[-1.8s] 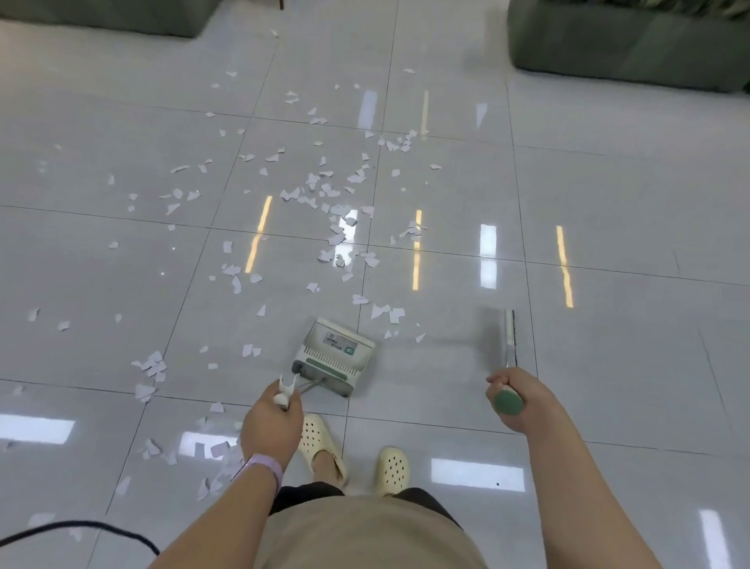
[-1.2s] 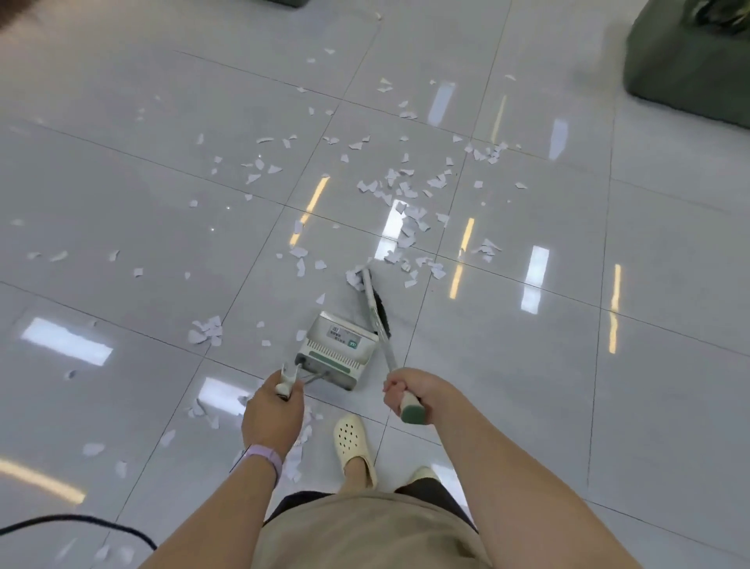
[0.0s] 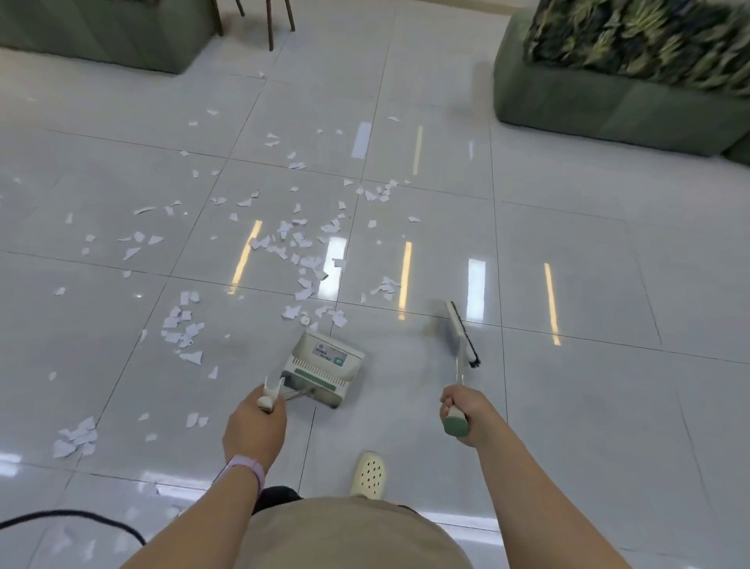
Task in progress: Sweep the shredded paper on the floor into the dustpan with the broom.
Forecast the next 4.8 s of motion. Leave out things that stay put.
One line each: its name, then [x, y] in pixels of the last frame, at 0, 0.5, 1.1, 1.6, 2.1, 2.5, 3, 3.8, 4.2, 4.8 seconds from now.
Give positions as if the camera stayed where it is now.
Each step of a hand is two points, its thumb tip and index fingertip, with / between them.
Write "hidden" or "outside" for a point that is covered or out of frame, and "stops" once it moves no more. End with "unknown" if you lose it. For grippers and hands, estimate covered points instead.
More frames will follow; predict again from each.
white and green broom: [461, 350] [391, 326] [166, 291] [294, 213] [419, 206] [362, 189] [268, 177] [338, 119] [412, 112] [354, 115]
long-handled dustpan: [322, 368] [293, 350] [160, 351] [197, 282] [314, 246] [318, 239] [244, 215] [243, 179] [306, 154] [308, 146]
white paper scraps: [299, 252] [299, 252] [299, 252] [299, 252] [299, 252] [299, 252] [247, 156] [167, 309] stops
left hand: [278, 393]/[280, 407] [249, 381]/[250, 394] [120, 383]/[126, 390] [177, 312]/[182, 317] [275, 264]/[277, 272] [272, 259]/[272, 265] [214, 252]/[224, 261] [221, 195]/[224, 200] [276, 166]/[278, 172] [282, 158]/[289, 165]
right hand: [445, 407]/[446, 400] [370, 375]/[371, 367] [211, 326]/[221, 317] [292, 265]/[297, 257] [407, 243]/[412, 233] [346, 231]/[343, 222] [278, 203]/[280, 197] [346, 142]/[356, 144] [405, 141]/[414, 134] [344, 154]/[340, 152]

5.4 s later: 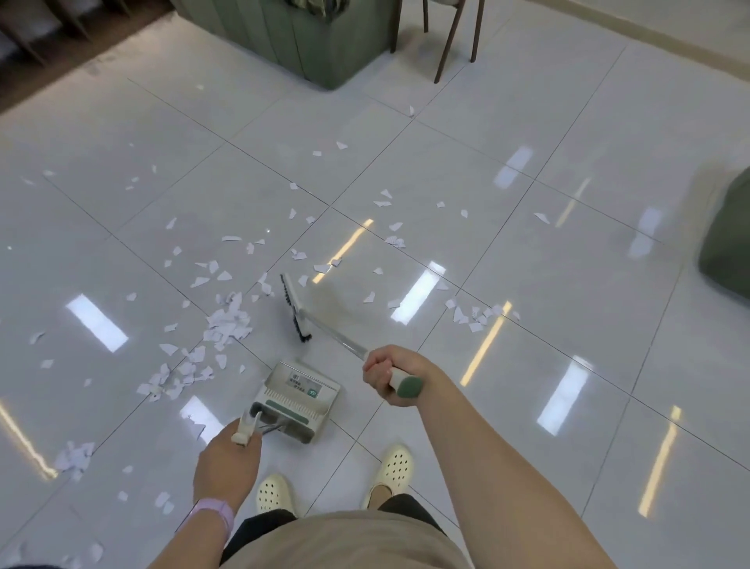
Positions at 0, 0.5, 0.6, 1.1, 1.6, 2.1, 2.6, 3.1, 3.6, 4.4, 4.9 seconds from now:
white and green broom: [327, 331] [532, 333] [566, 344] [588, 333] [436, 285] [307, 235] [475, 194] [650, 203] [644, 177] [648, 123] [627, 123]
long-handled dustpan: [295, 400] [392, 365] [412, 356] [444, 312] [351, 276] [257, 287] [381, 260] [565, 210] [578, 172] [534, 142] [564, 140]
left hand: [250, 429]/[254, 450] [343, 381]/[343, 400] [362, 373]/[358, 394] [390, 313]/[385, 329] [313, 290]/[315, 299] [241, 305]/[245, 310] [354, 269]/[357, 279] [520, 208]/[517, 220] [546, 173]/[546, 182] [548, 146]/[536, 154] [549, 142]/[546, 151]
right hand: [366, 373]/[376, 364] [531, 393]/[547, 391] [558, 398]/[574, 399] [572, 376]/[582, 373] [411, 349]/[407, 346] [345, 271]/[354, 261] [499, 253]/[508, 245] [640, 248]/[644, 248] [644, 216]/[651, 217] [657, 160]/[661, 160] [620, 157]/[616, 154]

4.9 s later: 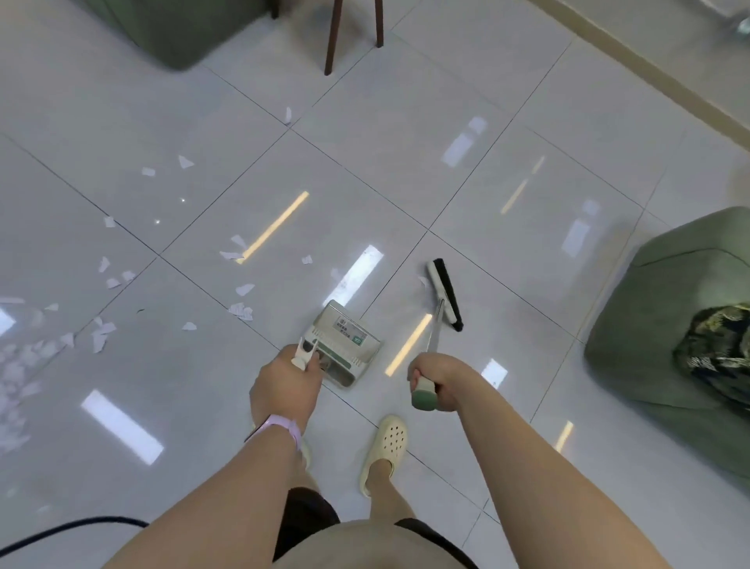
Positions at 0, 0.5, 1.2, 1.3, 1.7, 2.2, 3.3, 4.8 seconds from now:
white and green broom: [438, 319] [287, 286] [190, 236] [214, 232] [245, 265] [129, 313] [149, 153] outside
long-handled dustpan: [340, 344] [302, 342] [213, 358] [177, 367] [117, 424] [107, 407] [80, 330] outside
left hand: [311, 352]/[308, 363] [280, 391]/[272, 397] [173, 411]/[178, 436] [151, 415]/[155, 434] [75, 450]/[89, 461] [82, 445]/[97, 455] [57, 371]/[90, 374] outside
right hand: [414, 384]/[412, 375] [308, 344]/[310, 335] [247, 287]/[262, 272] [245, 286]/[254, 271] [254, 284]/[263, 281] [135, 388]/[121, 381] [171, 209]/[165, 198] [26, 166]/[26, 147]

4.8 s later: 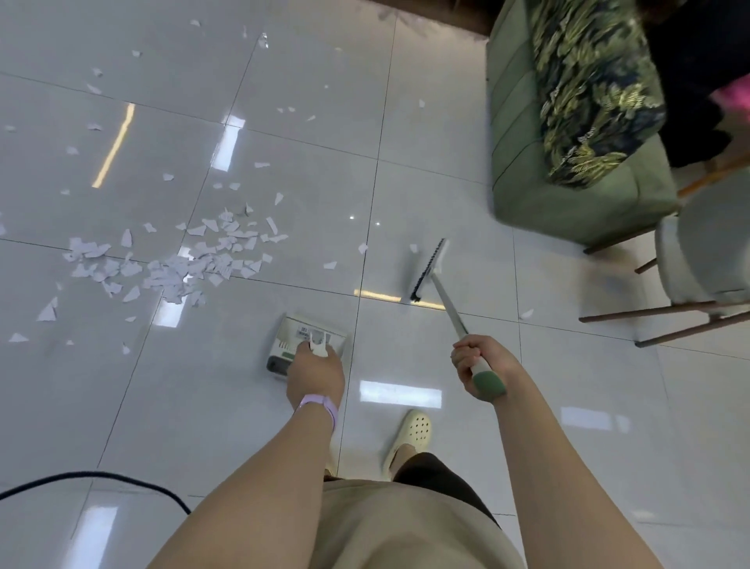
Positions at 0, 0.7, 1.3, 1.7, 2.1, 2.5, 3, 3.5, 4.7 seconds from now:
white and green broom: [445, 300] [615, 299] [515, 249] [446, 180] [491, 203] [516, 229] [416, 236] [315, 224] [135, 47]
long-handled dustpan: [302, 344] [452, 273] [456, 245] [448, 241] [447, 248] [444, 255] [324, 275] [205, 289] [154, 209]
left hand: [325, 346]/[318, 347] [434, 271]/[433, 282] [438, 246]/[438, 256] [434, 246]/[427, 252] [433, 250]/[427, 255] [406, 258]/[410, 277] [285, 296]/[304, 310] [179, 304]/[197, 314] [142, 254]/[163, 256]
right hand: [454, 350]/[469, 346] [601, 331]/[600, 325] [524, 297]/[518, 298] [476, 213]/[479, 207] [521, 250]/[528, 242] [546, 273]/[554, 265] [455, 246]/[455, 245] [328, 227]/[332, 232] [163, 99]/[167, 90]

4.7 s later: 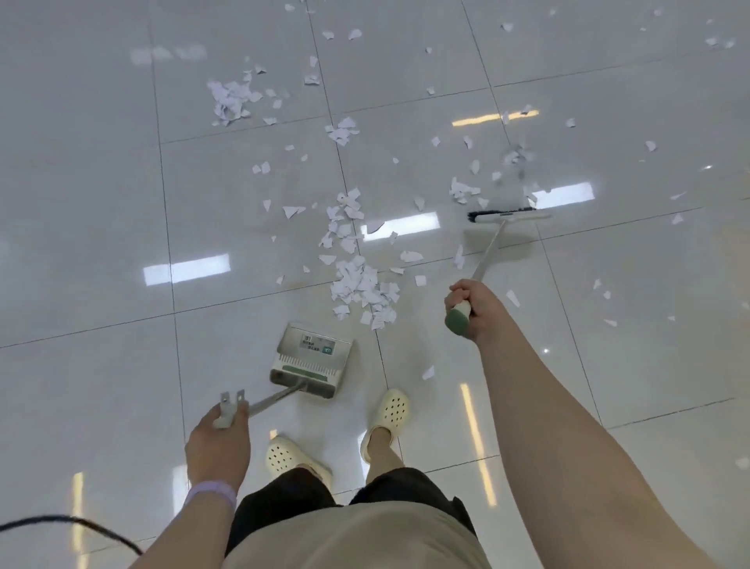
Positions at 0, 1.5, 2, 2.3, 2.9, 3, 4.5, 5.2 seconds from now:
white and green broom: [492, 244] [300, 279] [413, 227] [375, 243] [315, 360] [318, 379] [552, 301] [555, 441]
long-handled dustpan: [311, 360] [155, 326] [287, 271] [282, 275] [230, 387] [230, 409] [424, 402] [429, 437]
white paper scraps: [361, 282] [285, 293] [503, 212] stops
left hand: [239, 399]/[247, 417] [98, 352]/[110, 370] [198, 313]/[204, 332] [207, 313]/[217, 332] [171, 428]/[187, 444] [171, 454]/[188, 469] [358, 462]/[371, 487] [397, 480]/[402, 491]
right hand: [450, 294]/[463, 294] [334, 313]/[337, 316] [417, 268]/[420, 279] [415, 277]/[411, 293] [344, 374]/[350, 391] [347, 393]/[352, 412] [568, 347]/[563, 350] [614, 458]/[632, 478]

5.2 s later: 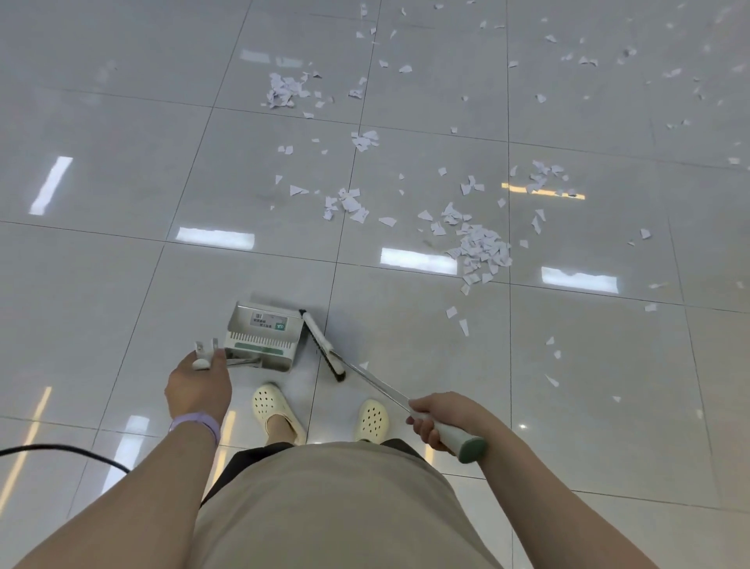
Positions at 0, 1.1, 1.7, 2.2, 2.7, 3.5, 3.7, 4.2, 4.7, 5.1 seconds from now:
white and green broom: [366, 375] [488, 299] [305, 270] [166, 177] [142, 148] [430, 141] [484, 137] [383, 82] [183, 42] [236, 65]
long-handled dustpan: [264, 336] [297, 333] [216, 308] [156, 227] [135, 204] [293, 103] [331, 85] [298, 79] [156, 76] [131, 80]
white paper scraps: [480, 249] [480, 249] [480, 249] [480, 249] [480, 249] [451, 139] [511, 126] [581, 233] stops
left hand: [216, 350]/[219, 366] [206, 374]/[209, 387] [170, 337]/[179, 352] [111, 241]/[118, 254] [87, 231]/[89, 241] [254, 108]/[254, 125] [286, 89]/[286, 102] [257, 81]/[257, 92] [122, 77]/[126, 87] [104, 81]/[108, 91]
right hand: [410, 407]/[414, 424] [466, 347]/[466, 350] [321, 308]/[324, 312] [192, 209]/[198, 202] [158, 177]/[164, 175] [430, 167]/[431, 170] [453, 172]/[457, 175] [385, 117]/[388, 120] [206, 58]/[207, 67] [264, 76]/[261, 85]

